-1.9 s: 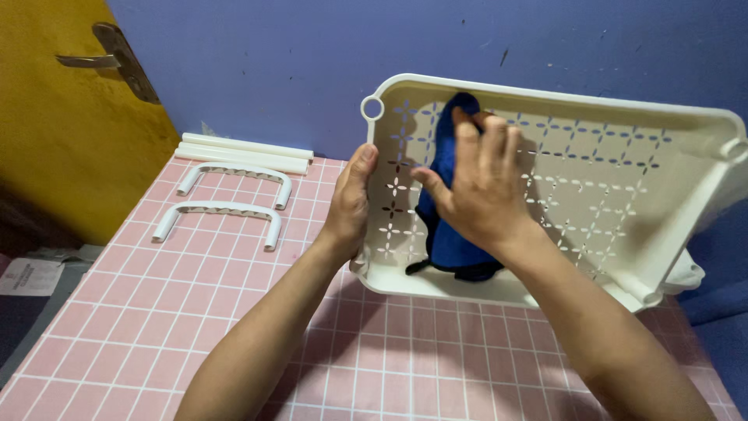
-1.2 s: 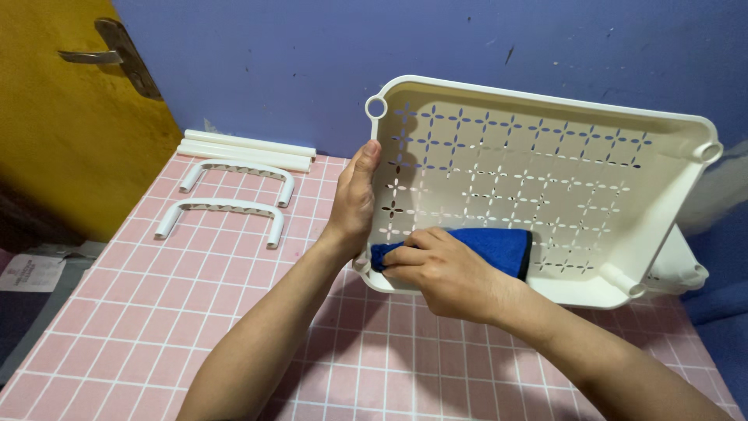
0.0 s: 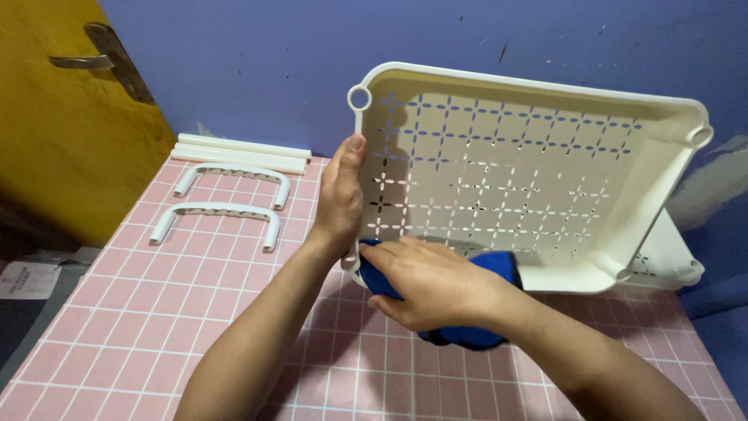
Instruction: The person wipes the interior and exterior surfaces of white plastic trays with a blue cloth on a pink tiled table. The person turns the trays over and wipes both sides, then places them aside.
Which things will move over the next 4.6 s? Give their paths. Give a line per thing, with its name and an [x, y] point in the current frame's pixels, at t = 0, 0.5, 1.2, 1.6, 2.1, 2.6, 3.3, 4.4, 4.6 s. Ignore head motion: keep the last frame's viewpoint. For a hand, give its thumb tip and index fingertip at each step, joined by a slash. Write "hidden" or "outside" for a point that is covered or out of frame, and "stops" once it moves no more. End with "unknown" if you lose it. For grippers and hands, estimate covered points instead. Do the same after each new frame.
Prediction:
white perforated plastic tray: [512, 179] [455, 167] [466, 138] [428, 129] [440, 143] [452, 148] [475, 167] [469, 189] [468, 191]
blue cloth with black trim: [467, 292] [519, 305] [503, 303] [446, 318] [484, 263] [475, 262] [467, 257] [492, 195] [484, 192]
left hand: [350, 138]/[381, 134] [303, 116]/[347, 122] [270, 138]/[343, 125] [361, 158]/[357, 131] [342, 152]/[367, 132] [355, 151]/[379, 138] [367, 153]/[397, 134] [372, 165]/[399, 138] [377, 167]/[402, 140]
right hand: [379, 301]/[364, 252] [517, 273]/[512, 262] [502, 286]/[511, 280] [437, 284]/[445, 261] [481, 228]/[513, 189] [419, 240]/[406, 204] [427, 210]/[410, 184] [539, 122]/[562, 86] [512, 111]/[510, 81]

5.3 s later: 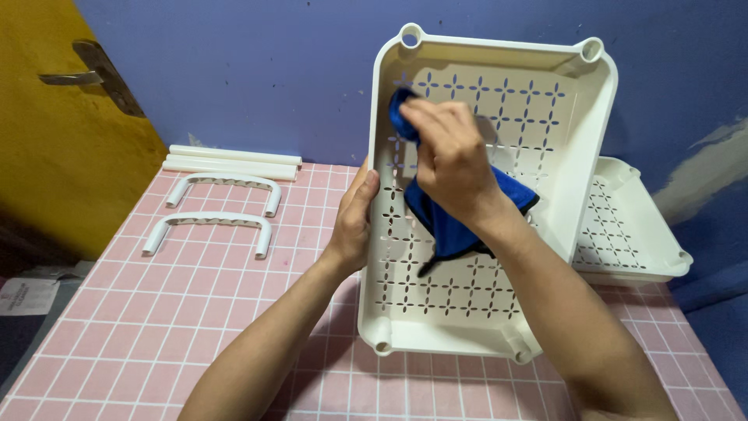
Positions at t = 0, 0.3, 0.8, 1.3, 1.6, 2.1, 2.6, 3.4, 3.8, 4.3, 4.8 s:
white perforated plastic tray: [475, 196] [477, 200] [470, 199] [462, 177] [458, 178] [458, 168] [467, 169] [472, 161] [472, 167] [464, 166] [460, 168]
blue cloth with black trim: [453, 210] [444, 201] [472, 253] [467, 286] [505, 297] [447, 300] [438, 321] [445, 315] [456, 309] [446, 317] [437, 303]
left hand: [370, 170]/[394, 147] [383, 177]/[397, 143] [372, 168]/[393, 147] [360, 162]/[382, 137] [361, 163]/[375, 131] [362, 162]/[377, 130] [367, 166]/[375, 128] [364, 161]/[377, 124] [368, 165]/[382, 131] [364, 164]/[379, 129] [359, 158]/[382, 137]
right hand: [429, 134]/[405, 108] [421, 107]/[404, 81] [411, 220]/[380, 197] [402, 320]/[378, 318] [445, 326]/[431, 320] [370, 349]/[365, 283] [409, 323]/[392, 306] [416, 296]/[390, 276] [385, 334]/[375, 300] [407, 312]/[397, 280] [376, 288]/[359, 271]

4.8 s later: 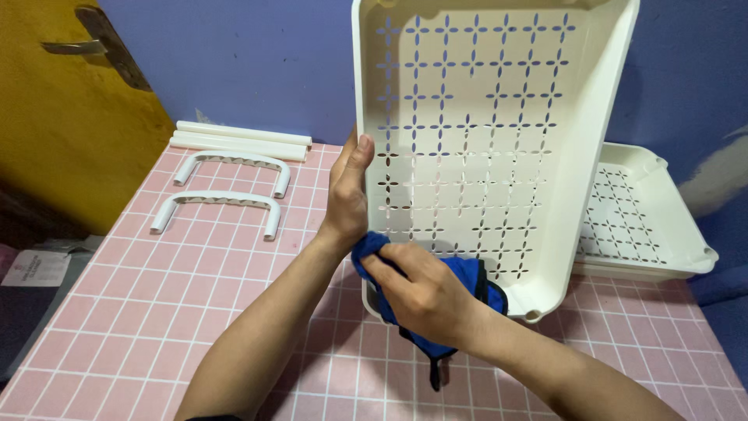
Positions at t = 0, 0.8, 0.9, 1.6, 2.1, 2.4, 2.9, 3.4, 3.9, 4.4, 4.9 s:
white perforated plastic tray: [473, 150] [474, 152] [474, 155] [475, 159] [468, 160] [474, 161] [477, 163] [474, 162] [458, 163] [458, 161] [469, 154]
blue cloth with black trim: [444, 292] [446, 286] [448, 288] [466, 251] [490, 196] [470, 233] [465, 165] [478, 152] [504, 266] [482, 260] [470, 286]
right hand: [381, 275]/[363, 257] [400, 322]/[370, 321] [408, 323]/[380, 331] [440, 223]/[435, 189] [504, 147]/[487, 115] [404, 238]/[382, 218] [477, 99]/[464, 54] [514, 77]/[513, 47] [501, 220]/[496, 206] [475, 208]/[455, 190] [413, 320]/[376, 297]

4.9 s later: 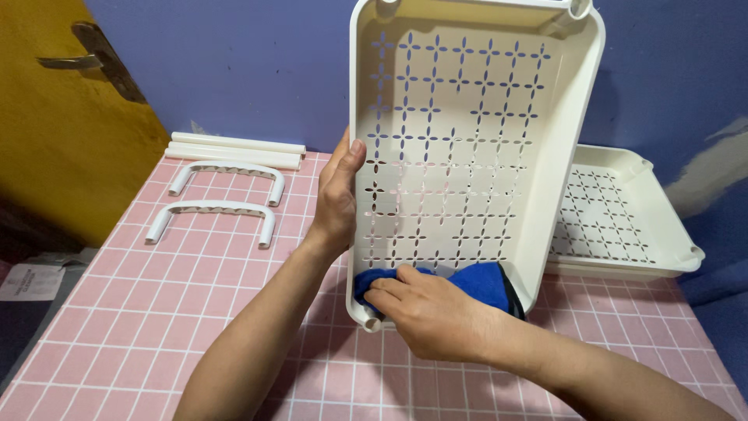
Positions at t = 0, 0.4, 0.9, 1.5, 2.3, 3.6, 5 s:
white perforated plastic tray: [458, 159] [461, 157] [441, 145] [563, 112] [515, 151] [520, 165] [487, 162]
blue cloth with black trim: [462, 288] [489, 298] [550, 302] [531, 289] [474, 265] [425, 293] [473, 280]
left hand: [356, 142]/[382, 120] [358, 140]/[384, 120] [333, 126]/[365, 122] [343, 151]/[392, 132] [351, 149]/[384, 144] [352, 141]/[394, 162] [326, 115]/[374, 130]
right hand: [407, 321]/[370, 299] [430, 336]/[393, 297] [485, 308]/[482, 294] [464, 257]/[464, 255] [456, 208]/[450, 169] [417, 300]/[394, 255] [455, 275]/[461, 259]

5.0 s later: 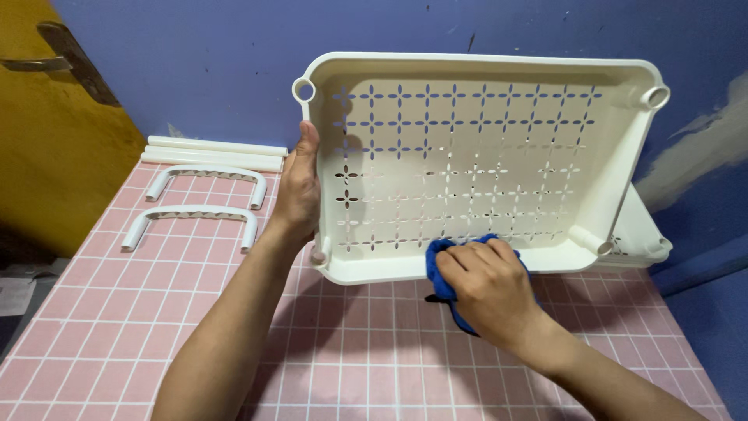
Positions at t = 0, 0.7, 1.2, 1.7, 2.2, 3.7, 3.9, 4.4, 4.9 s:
white perforated plastic tray: [465, 166] [447, 172] [446, 167] [447, 166] [454, 165] [460, 177] [475, 186] [476, 185] [483, 185]
blue cloth with black trim: [456, 283] [521, 290] [539, 260] [499, 249] [488, 220] [486, 132] [391, 127] [367, 204] [365, 188]
left hand: [305, 123]/[354, 137] [306, 127]/[336, 129] [305, 126]/[336, 134] [306, 125]/[343, 137] [312, 130]/[340, 137] [308, 142]/[347, 145] [312, 142]/[366, 157] [321, 141]/[365, 152] [326, 142]/[363, 145]
right hand: [439, 278]/[444, 262] [519, 271]/[516, 271] [571, 245]/[578, 190] [503, 231]/[515, 213] [468, 226]/[507, 198] [474, 146]/[496, 117] [388, 153]/[389, 110] [371, 224]/[352, 187] [369, 212]/[355, 154]

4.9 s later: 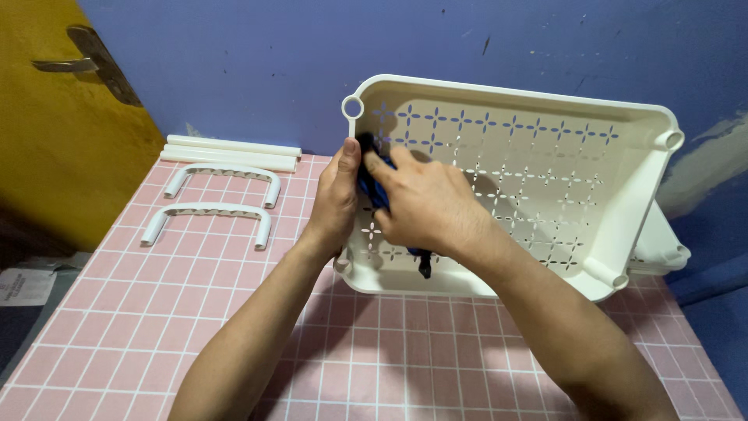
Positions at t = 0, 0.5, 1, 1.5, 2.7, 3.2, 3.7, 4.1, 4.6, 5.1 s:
white perforated plastic tray: [497, 189] [501, 193] [488, 179] [494, 172] [454, 159] [427, 115] [451, 137] [479, 164] [487, 184] [475, 182]
blue cloth with black trim: [380, 189] [392, 266] [491, 278] [385, 315] [515, 284] [455, 262] [458, 237] [434, 247] [440, 113] [430, 253]
left hand: [344, 143]/[378, 147] [347, 140]/[378, 142] [337, 133]/[374, 136] [341, 138]/[379, 145] [272, 108]/[345, 122] [416, 190]/[394, 160] [369, 165]/[371, 130] [379, 178]/[392, 139] [386, 185]/[402, 148] [370, 167]/[396, 150]
right hand: [383, 213]/[371, 155] [414, 289]/[368, 267] [505, 296]/[465, 263] [365, 312]/[377, 285] [501, 279]/[533, 287] [448, 271]/[476, 269] [470, 257]/[460, 219] [415, 274]/[393, 242] [445, 114]/[426, 83] [403, 268]/[392, 254]

